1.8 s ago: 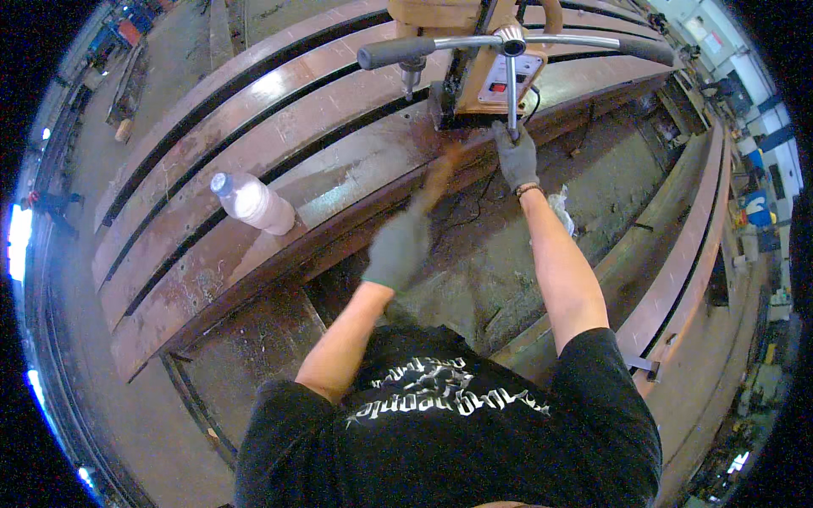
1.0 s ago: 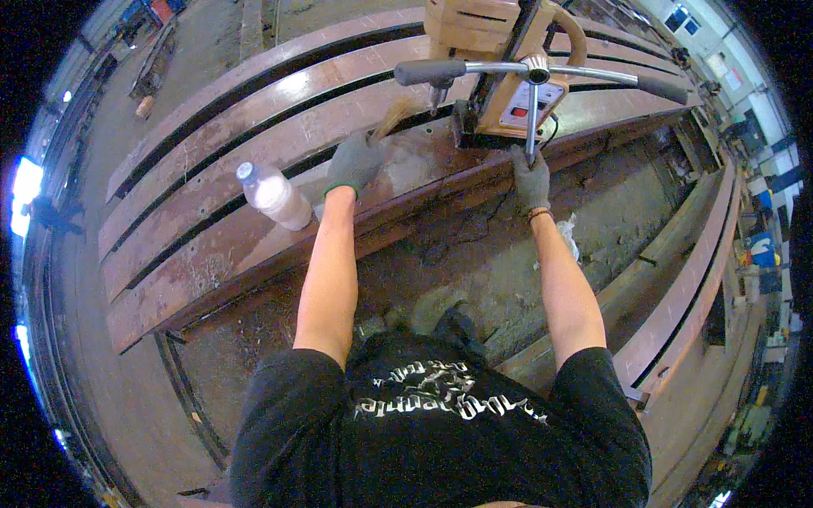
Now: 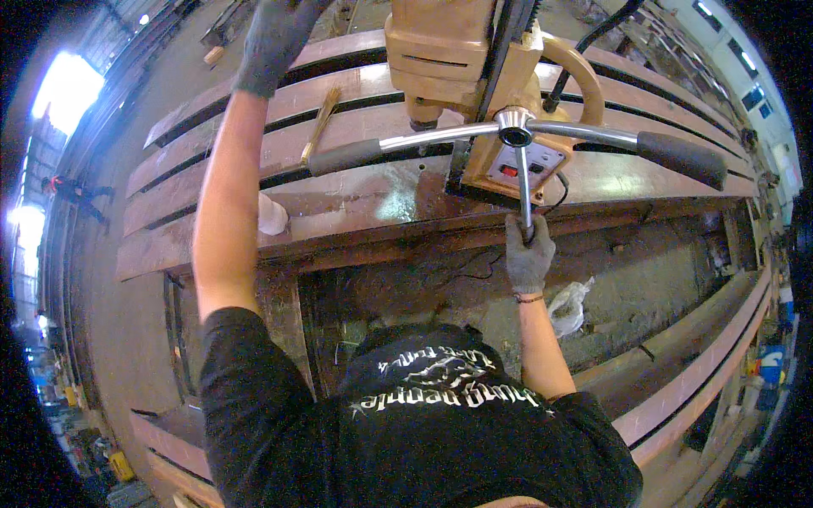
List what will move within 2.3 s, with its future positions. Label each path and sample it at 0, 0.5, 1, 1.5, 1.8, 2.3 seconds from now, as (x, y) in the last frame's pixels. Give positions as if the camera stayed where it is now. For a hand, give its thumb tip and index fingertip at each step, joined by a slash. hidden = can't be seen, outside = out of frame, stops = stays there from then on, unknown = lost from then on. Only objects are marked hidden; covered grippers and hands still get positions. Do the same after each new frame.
yellow magnetic drill press: (492, 102) (485, 97) (452, 105) (471, 78) (455, 69) (476, 92)
left hand: (341, 4)/outside outside outside outside outside outside
right hand: (510, 215)/(521, 226) (521, 212)/(532, 220) (583, 115)/(588, 106) (558, 166)/(567, 176) (579, 118)/(583, 115) (610, 78)/(615, 71)

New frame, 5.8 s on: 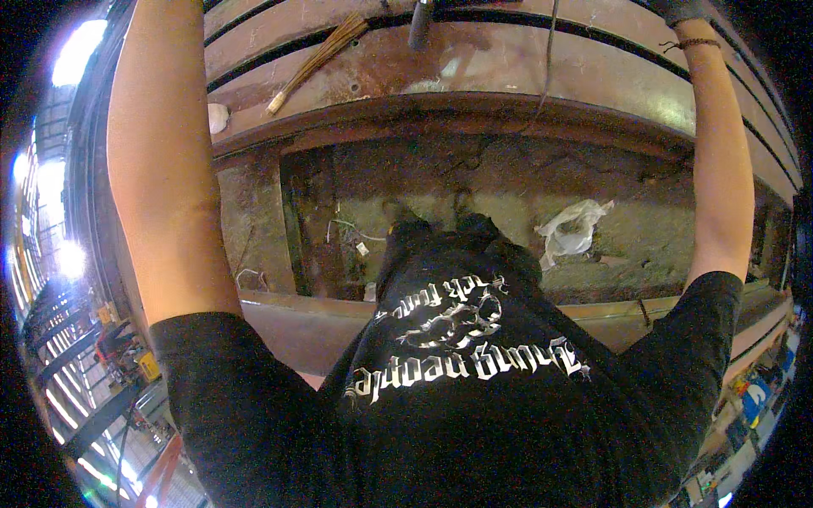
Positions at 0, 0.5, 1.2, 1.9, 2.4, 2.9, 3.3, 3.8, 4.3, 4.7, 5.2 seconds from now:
yellow magnetic drill press: (455, 4) outside outside outside outside outside outside outside outside outside outside

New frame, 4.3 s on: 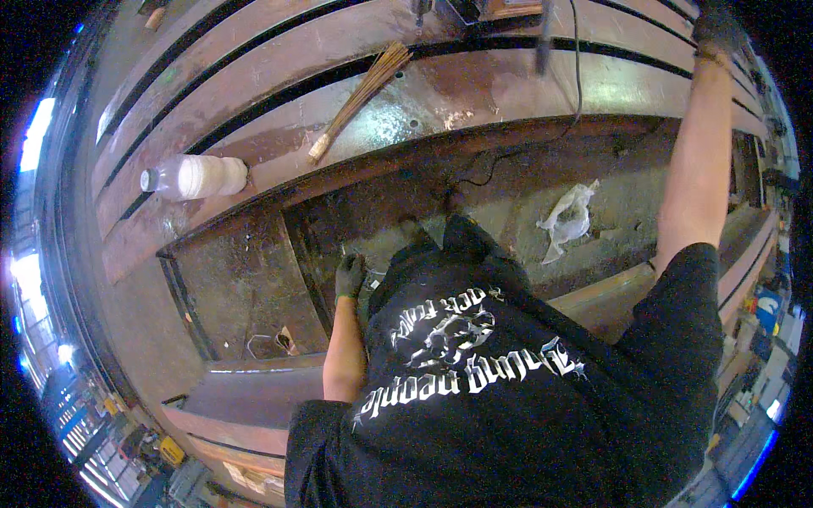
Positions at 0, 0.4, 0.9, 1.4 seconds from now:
left hand: (363, 256)/(360, 256) (382, 179)/(373, 165) (448, 56)/(408, 22) (409, 54)/(387, 25)
right hand: outside/(683, 10) (567, 32)/(565, 36) (563, 35)/(546, 43) (638, 29)/(607, 18)

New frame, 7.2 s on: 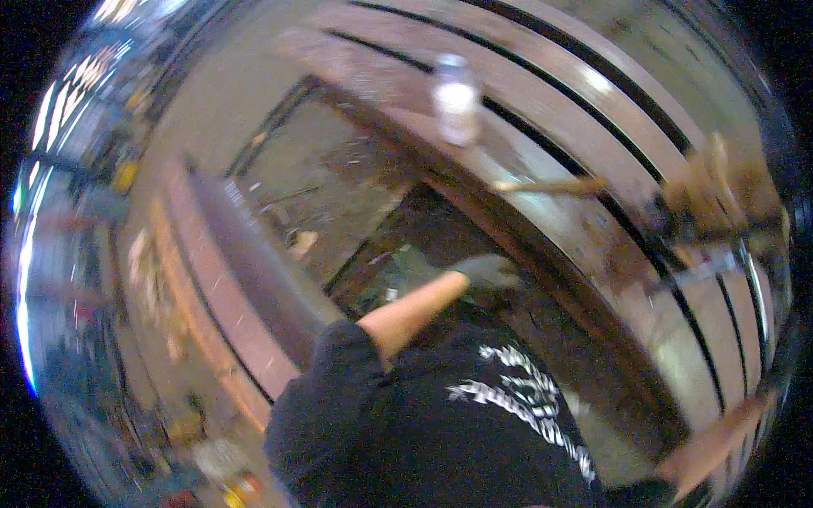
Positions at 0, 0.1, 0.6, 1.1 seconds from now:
yellow magnetic drill press: (718, 210) (718, 205) (714, 233) (710, 251)
left hand: (518, 285)/(511, 276) (491, 271)/(483, 260) (431, 282)/(423, 286) (434, 272)/(427, 277)
right hand: (780, 260)/(793, 245) (779, 230)/(790, 206) (743, 148)/(740, 134) (733, 183)/(742, 145)

